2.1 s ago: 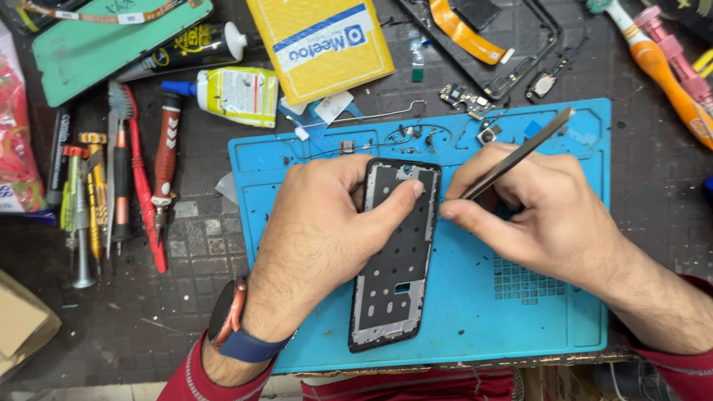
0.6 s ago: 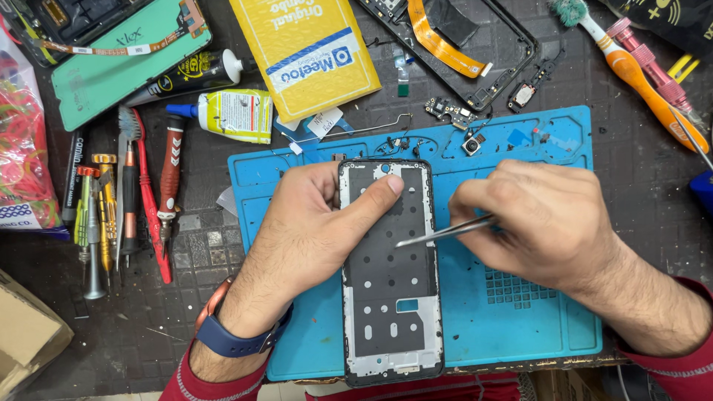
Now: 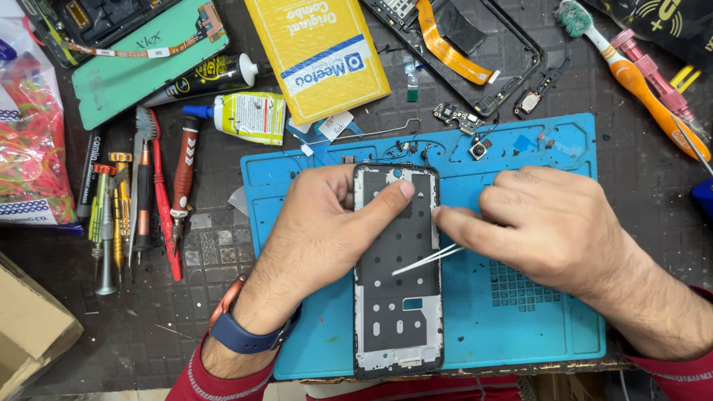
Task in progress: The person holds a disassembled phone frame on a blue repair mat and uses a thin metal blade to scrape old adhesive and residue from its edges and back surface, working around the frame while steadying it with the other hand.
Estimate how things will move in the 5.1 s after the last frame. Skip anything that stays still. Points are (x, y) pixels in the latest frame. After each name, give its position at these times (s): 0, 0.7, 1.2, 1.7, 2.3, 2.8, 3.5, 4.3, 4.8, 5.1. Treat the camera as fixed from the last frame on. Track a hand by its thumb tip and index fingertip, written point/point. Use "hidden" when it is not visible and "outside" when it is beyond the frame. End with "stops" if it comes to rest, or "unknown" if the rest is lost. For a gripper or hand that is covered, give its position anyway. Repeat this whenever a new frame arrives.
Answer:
black phone frame with silver plate: (398, 271) (399, 268) (393, 258) (398, 251) (404, 256) (402, 253) (403, 253) (386, 246) stops
long metal tweezers: (455, 248) (488, 188) (543, 147) (513, 262) (503, 292) (484, 282) (514, 265) (502, 153) (487, 180) (487, 178)
left hand: (405, 188)/(403, 204) (408, 190)/(401, 204) (398, 183)/(395, 199) (390, 168)/(388, 194) (391, 167)/(394, 194) (391, 167)/(382, 202) (392, 166)/(384, 197) (392, 192)/(375, 188) stops
right hand: (473, 227)/(448, 216) (486, 190)/(481, 175) (524, 170)/(515, 168) (466, 207)/(461, 183) (472, 235)/(451, 217) (460, 226)/(454, 218) (469, 203)/(480, 192) (464, 209)/(464, 183) (450, 224)/(454, 201) (448, 223)/(452, 200)

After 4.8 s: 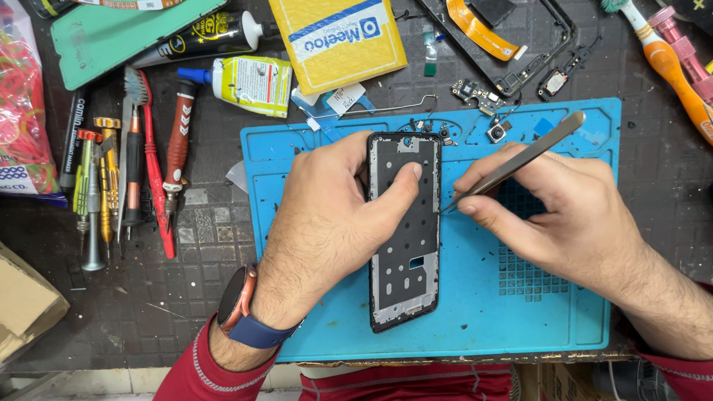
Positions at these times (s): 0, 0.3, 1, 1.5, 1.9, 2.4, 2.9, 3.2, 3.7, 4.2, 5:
black phone frame with silver plate: (403, 229) (403, 230) (403, 228) (407, 201) (422, 199) (423, 197) (426, 196) (422, 193) (419, 184) (410, 185) (404, 198)
long metal tweezers: (514, 164) (514, 161) (517, 155) (514, 156) (521, 162) (533, 182) (521, 180) (516, 186) (592, 105) (647, 78) (554, 156)
left hand: (416, 171)/(395, 169) (415, 170)/(391, 168) (413, 168)/(393, 171) (400, 141)/(401, 139) (409, 148)/(416, 145) (412, 164)/(414, 160) (410, 163)/(412, 159) (409, 156)/(414, 147) (374, 141)/(392, 123) (383, 133)/(387, 119) (399, 135)/(389, 132)
right hand: (469, 209)/(475, 185) (467, 208)/(473, 184) (461, 202)/(470, 190) (480, 207)/(489, 169) (480, 202)/(485, 178) (485, 200)/(492, 191) (483, 191)/(495, 187) (490, 199)/(507, 187) (577, 154)/(556, 161) (596, 142)/(575, 137) (482, 193)/(501, 170)

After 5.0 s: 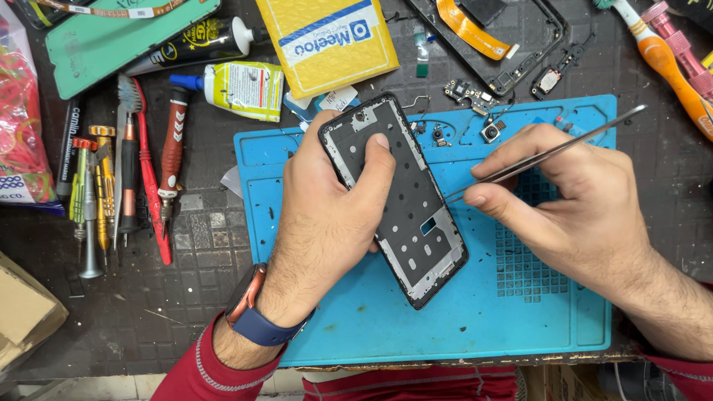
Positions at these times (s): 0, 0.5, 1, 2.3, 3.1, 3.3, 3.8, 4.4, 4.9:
black phone frame with silver plate: (393, 200) (392, 199) (393, 199) (452, 198) (459, 225) (442, 218) (389, 195) stops
long metal tweezers: (544, 155) (550, 169) (577, 137) (608, 141) (592, 141) (617, 127) (506, 155) (493, 171) (469, 161)
left hand: (386, 137)/(377, 134) (383, 138)/(375, 135) (386, 140)/(375, 140) (435, 192)/(430, 185) (398, 143)/(395, 132) (429, 187)/(399, 117) (401, 161)/(376, 84) (394, 157)/(377, 88) (390, 158)/(370, 87)
right hand: (473, 194)/(492, 170) (471, 201)/(494, 181) (502, 176)/(515, 163) (533, 170)/(531, 148) (538, 157)/(522, 149) (548, 150)/(551, 129) (472, 210)/(464, 192) (450, 219)/(449, 203) (436, 212)/(442, 208)

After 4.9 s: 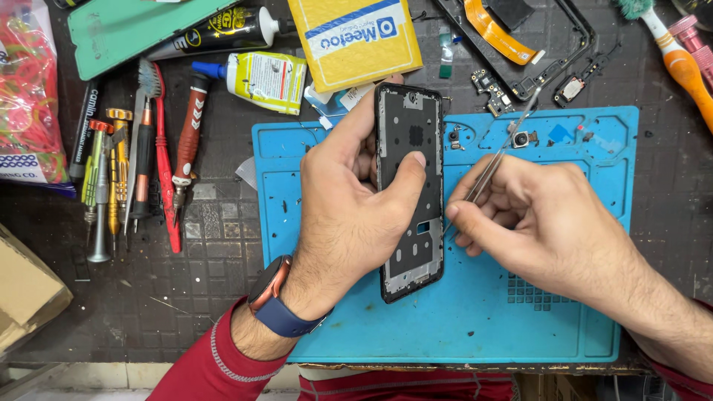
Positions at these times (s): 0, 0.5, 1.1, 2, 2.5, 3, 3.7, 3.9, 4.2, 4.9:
black phone frame with silver plate: (410, 190) (410, 189) (412, 189) (413, 188) (408, 189) (401, 188) (401, 186) (405, 186) (437, 190) (453, 211)
long metal tweezers: (492, 164) (503, 172) (509, 182) (499, 189) (527, 202) (537, 228) (557, 207) (570, 192) (594, 182) (609, 178)
left hand: (417, 156)/(401, 83) (419, 157)/(403, 84) (420, 157)/(404, 84) (423, 156)/(407, 82) (417, 155)/(398, 79) (408, 154)/(387, 79) (409, 154)/(388, 79) (415, 155)/(396, 78) (434, 172)/(406, 89) (474, 200)/(471, 181)
right hand: (456, 213)/(461, 210) (462, 219)/(462, 216) (464, 229)/(466, 223) (461, 242)/(465, 233) (462, 243)/(471, 234) (461, 257)/(485, 237) (475, 237)/(496, 238) (491, 224)/(508, 224) (516, 200)/(533, 192) (529, 193)/(533, 176)

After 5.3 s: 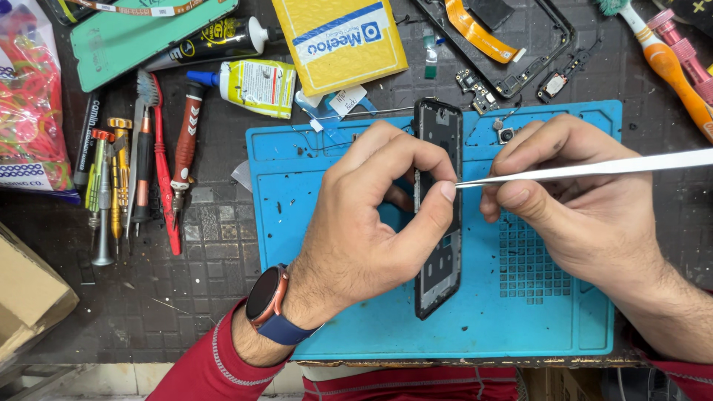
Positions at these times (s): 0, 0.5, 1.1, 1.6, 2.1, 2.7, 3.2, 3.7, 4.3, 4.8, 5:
black phone frame with silver plate: (438, 207) (447, 199) (429, 199) (407, 209) (403, 210) (400, 222) (394, 225) stops
long metal tweezers: (587, 169) (573, 154) (573, 146) (521, 148) (517, 156) (520, 170) (517, 183) (516, 188) (511, 193) (519, 189) (518, 191)
left hand: (450, 190)/(445, 178) (403, 157)/(395, 178) (430, 164)/(386, 108) (403, 159)/(382, 117) (399, 161)/(381, 120) (394, 165)/(364, 136) (393, 164)/(363, 143) stops
right hand: (504, 190)/(509, 174) (498, 180)/(496, 171) (501, 168)/(495, 162) (476, 207)/(479, 188) (468, 207)/(477, 192) (462, 212)/(475, 206) (459, 217)/(470, 218) (456, 221)/(472, 224) (456, 230)/(471, 237) (459, 221)/(474, 223) (456, 222)/(473, 227)

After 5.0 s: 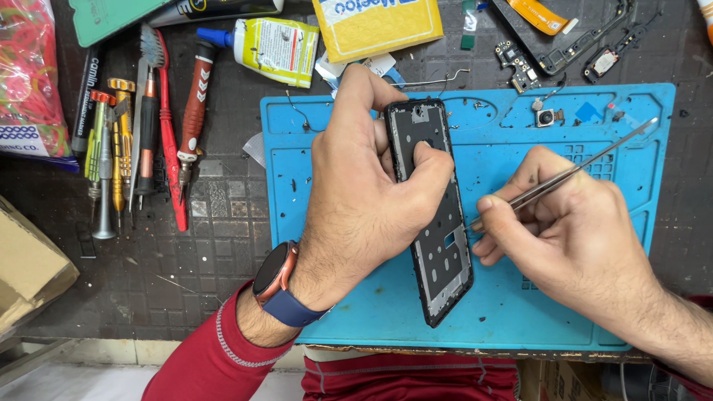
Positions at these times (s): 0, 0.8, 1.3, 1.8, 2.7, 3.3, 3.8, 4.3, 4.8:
black phone frame with silver plate: (430, 209) (439, 210) (446, 214) (506, 247) (524, 246) (516, 217) stops
long metal tweezers: (561, 177) (593, 159) (518, 227) (544, 228) (571, 208) (568, 175) (543, 193) (550, 199) (540, 196)
left hand: (432, 145)/(400, 116) (445, 149)/(411, 115) (457, 195)/(400, 140) (557, 329)/(537, 136) (567, 297)/(522, 140) (555, 255)/(514, 120) (551, 253)/(512, 117) (554, 261)/(513, 123) (545, 254)/(506, 128)
right hand: (489, 209)/(506, 214) (548, 188)/(539, 189) (490, 228)/(501, 206) (509, 231)/(521, 196) (519, 221)/(503, 200) (521, 204)/(511, 183) (515, 218)/(517, 195) (518, 218)/(509, 198) (519, 219)/(518, 199)

